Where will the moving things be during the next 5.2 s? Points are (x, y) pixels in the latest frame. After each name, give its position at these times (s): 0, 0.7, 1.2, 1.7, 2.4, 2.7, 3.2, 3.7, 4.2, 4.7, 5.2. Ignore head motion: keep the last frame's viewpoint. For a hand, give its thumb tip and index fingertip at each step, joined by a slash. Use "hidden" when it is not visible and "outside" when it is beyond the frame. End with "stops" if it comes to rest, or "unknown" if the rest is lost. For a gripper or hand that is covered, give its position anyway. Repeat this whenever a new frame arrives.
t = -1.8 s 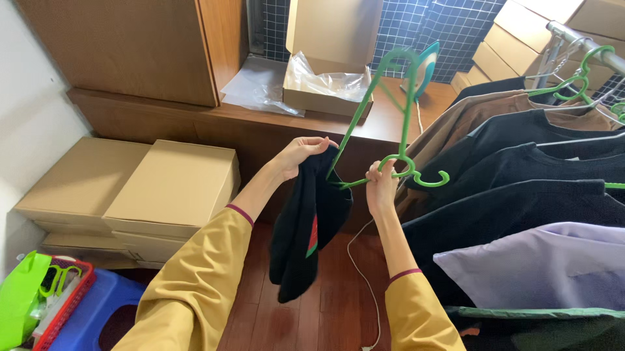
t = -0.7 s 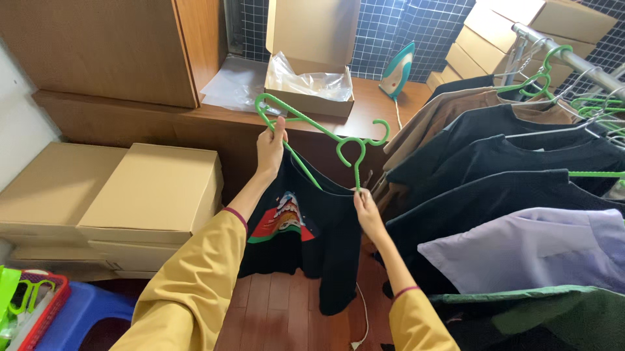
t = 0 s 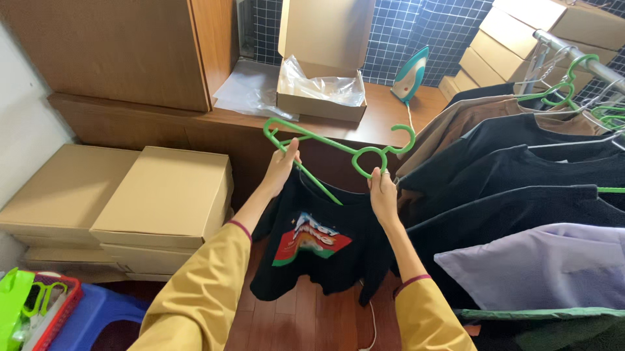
black printed T-shirt: (320, 238) (327, 205) (308, 149) (299, 129) (292, 134) (312, 157) (356, 153) (341, 152) (342, 150) (335, 158) (319, 135)
green plastic hanger: (358, 166) (372, 135) (370, 109) (335, 95) (324, 97) (339, 118) (321, 108) (333, 98) (332, 95) (346, 90) (367, 94)
left hand: (296, 141)/(299, 163) (315, 158)/(320, 152) (293, 107)/(291, 100) (281, 50)/(278, 58) (278, 51)/(272, 60) (272, 46)/(271, 61) (292, 97)/(292, 110) (329, 116)/(334, 115) (345, 128)/(348, 128) (305, 148)/(309, 141) (302, 89)/(301, 89)
right hand: (377, 170)/(373, 184) (394, 131)/(394, 139) (380, 112)/(381, 118) (349, 124)/(350, 126) (347, 105)/(340, 117) (354, 103)/(350, 115) (316, 93)/(321, 103) (332, 82)/(338, 94) (331, 80)/(337, 93) (353, 69)/(352, 85) (382, 76)/(378, 93)

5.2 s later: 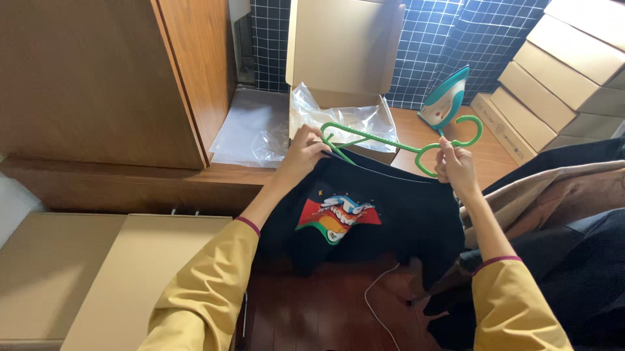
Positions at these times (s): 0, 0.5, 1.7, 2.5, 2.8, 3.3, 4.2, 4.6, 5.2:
black printed T-shirt: (356, 216) (361, 216) (343, 202) (328, 237) (339, 250) outside outside outside hidden
green plastic hanger: (422, 160) (413, 158) (356, 126) (368, 174) (379, 185) (467, 330) outside hidden hidden
left hand: (329, 152)/(328, 151) (315, 148)/(317, 150) (306, 138)/(296, 138) (315, 176)/(309, 177) (314, 178)/(312, 178) (394, 257)/(393, 254) outside outside outside
right hand: (445, 137)/(439, 160) (432, 138)/(429, 160) (428, 165)/(429, 160) (386, 185)/(386, 182) (389, 184)/(389, 184) (463, 296)/(456, 303) outside outside outside

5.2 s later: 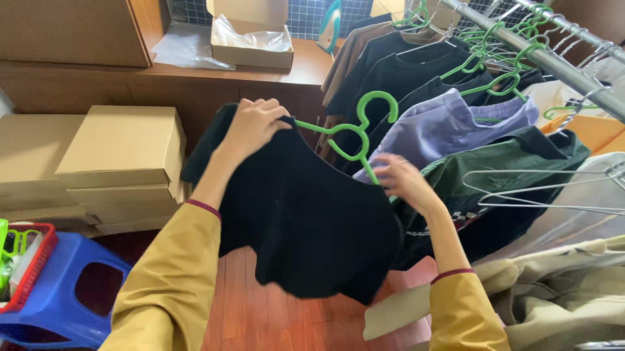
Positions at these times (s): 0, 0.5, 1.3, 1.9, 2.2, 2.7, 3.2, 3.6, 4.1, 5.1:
black printed T-shirt: (298, 214) (363, 242) (387, 242) (486, 256) (506, 244) (492, 251) (495, 237) hidden hidden hidden
green plastic hanger: (347, 142) (437, 188) (487, 192) outside outside outside (605, 185) hidden hidden hidden
left hand: (291, 127)/(285, 119) (374, 172)/(367, 164) (408, 175)/(400, 167) (540, 168)/(531, 162) (566, 165)/(561, 164) (540, 193)/(535, 184) (376, 149)/(372, 158) (278, 103)/(281, 112) (255, 66)/(260, 73) (279, 41)/(277, 44)
right hand: (390, 157)/(376, 157) (471, 188)/(452, 188) (502, 207)/(514, 209) (541, 221)/(568, 215) (551, 221)/(576, 214) (524, 221)/(551, 215) (413, 158)/(417, 153) (320, 110)/(320, 108) (298, 78)/(297, 77) (279, 38)/(282, 38)

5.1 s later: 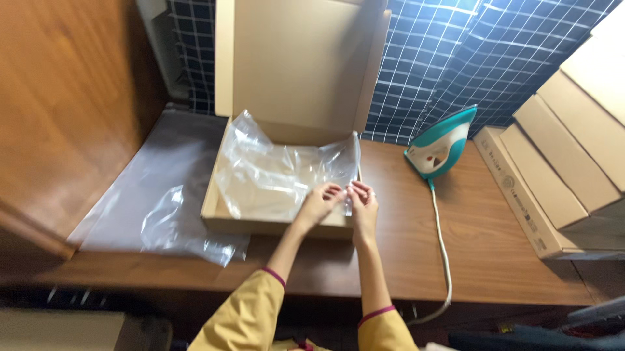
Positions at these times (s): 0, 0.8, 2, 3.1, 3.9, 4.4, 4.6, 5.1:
clear plastic zip bag: (285, 175) (276, 176) (269, 163) (309, 164) (304, 127) (294, 163) (311, 181) (329, 200)
open cardboard box: (293, 137) (293, 137) (293, 137) (293, 137) (293, 137) (293, 137) (293, 137) (344, 141)
left hand: (347, 194)/(343, 190) (304, 176)/(307, 175) (331, 132)/(326, 136) (276, 128)/(271, 133) (265, 110)/(275, 112) (248, 129)/(257, 132) (254, 138)/(265, 159) (278, 175)/(278, 160)
right hand: (349, 188)/(354, 182) (333, 156)/(354, 144) (326, 133)/(325, 134) (407, 129)/(408, 131) (402, 96)/(372, 96) (326, 147)/(327, 152) (342, 167)/(345, 170) (370, 169)/(373, 170)

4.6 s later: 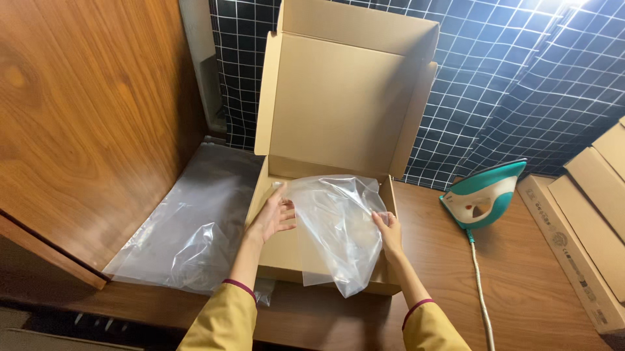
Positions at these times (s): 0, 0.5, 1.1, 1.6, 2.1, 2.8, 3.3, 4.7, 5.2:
clear plastic zip bag: (337, 226) (357, 256) (220, 210) (218, 214) (238, 219) (245, 223) (243, 218) (233, 218) (230, 214)
open cardboard box: (332, 166) (376, 191) (383, 176) stops
left hand: (283, 182)/(292, 201) (305, 224)/(306, 207) (165, 172)/(163, 179) (184, 185)/(187, 172) (207, 209)/(196, 207) (228, 220)/(226, 208) (223, 172)/(205, 173) (210, 187)/(210, 164) (223, 203)/(222, 178)
right hand: (371, 213)/(374, 216) (402, 221)/(405, 221) (285, 157)/(288, 148) (254, 173)/(257, 182) (310, 165)/(299, 182) (301, 185)/(305, 184) (305, 189)/(304, 186) (283, 176)/(298, 173) (276, 195)/(283, 188)

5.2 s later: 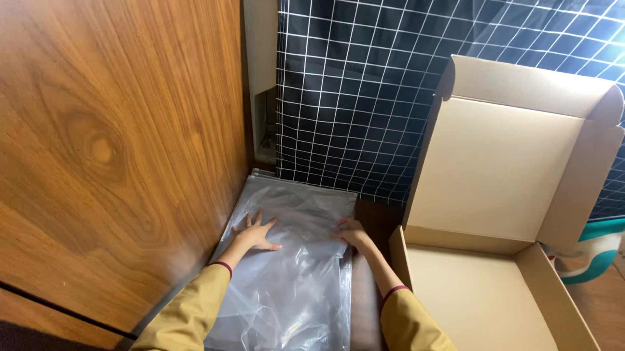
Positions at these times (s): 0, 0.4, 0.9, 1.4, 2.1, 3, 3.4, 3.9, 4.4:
clear plastic zip bag: (288, 263) (289, 271) (295, 273) (296, 274) (293, 273) stops
left hand: (280, 251)/(275, 220) (279, 254)/(273, 221) (287, 241)/(277, 218) (321, 246)/(309, 216) (299, 218)/(292, 211) (296, 266)/(282, 237) (260, 266)/(253, 252) (267, 280)/(259, 263) (265, 320)/(257, 295)
right hand: (330, 236)/(336, 227) (333, 232)/(343, 230) (346, 226)/(358, 226) (364, 231)/(366, 230) (339, 229)/(342, 219) (302, 256)/(318, 229) (319, 245)/(328, 230) (320, 288)/(328, 267) (297, 319)/(304, 293)

